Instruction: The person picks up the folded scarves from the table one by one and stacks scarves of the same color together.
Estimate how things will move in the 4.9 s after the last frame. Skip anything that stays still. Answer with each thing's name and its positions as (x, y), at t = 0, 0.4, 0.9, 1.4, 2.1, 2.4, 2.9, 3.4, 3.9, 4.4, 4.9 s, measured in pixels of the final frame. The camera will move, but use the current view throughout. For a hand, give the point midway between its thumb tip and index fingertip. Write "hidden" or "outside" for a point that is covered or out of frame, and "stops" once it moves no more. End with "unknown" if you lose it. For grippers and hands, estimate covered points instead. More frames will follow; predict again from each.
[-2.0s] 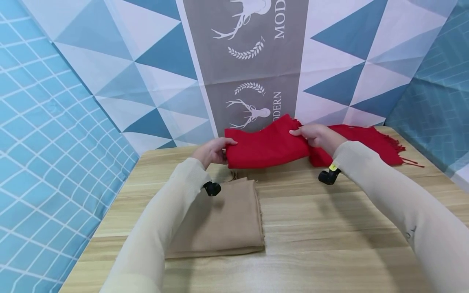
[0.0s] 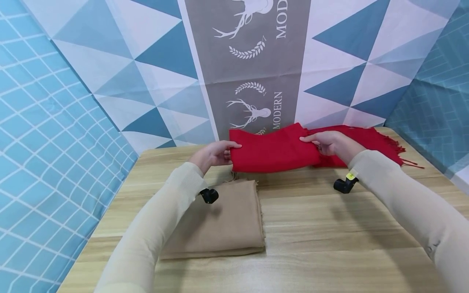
folded red scarf: (274, 151) (276, 154) (280, 156) (284, 157) (291, 161) (294, 163) (297, 166) (302, 169) (307, 172) (310, 174) (314, 176)
left hand: (236, 146) (238, 147) (241, 150) (244, 152) (251, 156) (254, 158) (257, 161) (261, 164) (265, 168) (268, 169) (271, 171)
right hand: (299, 138) (301, 140) (305, 142) (309, 143) (317, 145) (319, 147) (324, 150) (330, 153) (335, 156) (338, 159) (341, 161)

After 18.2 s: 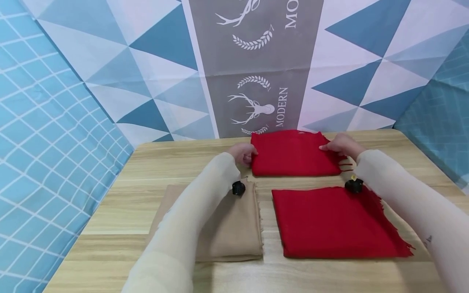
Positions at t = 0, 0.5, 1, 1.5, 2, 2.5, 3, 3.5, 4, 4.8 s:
right hand: (324, 150) (322, 148) (318, 146) (321, 143) (322, 139) (322, 137) (324, 138) (326, 139) unknown

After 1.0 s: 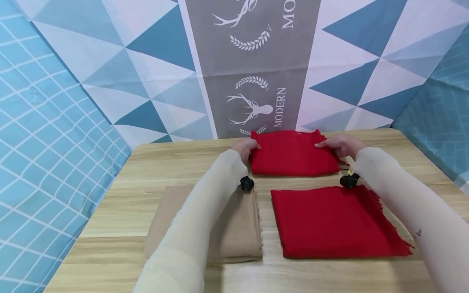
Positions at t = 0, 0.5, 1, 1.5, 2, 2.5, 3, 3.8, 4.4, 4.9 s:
folded red scarf with long tassels: (291, 154) (292, 153) (294, 151) (295, 150) (297, 151) (298, 153) (297, 154) (299, 154) (303, 156) (306, 158)
right hand: (317, 146) (319, 143) (320, 139) (321, 137) (322, 138) (324, 139) unknown

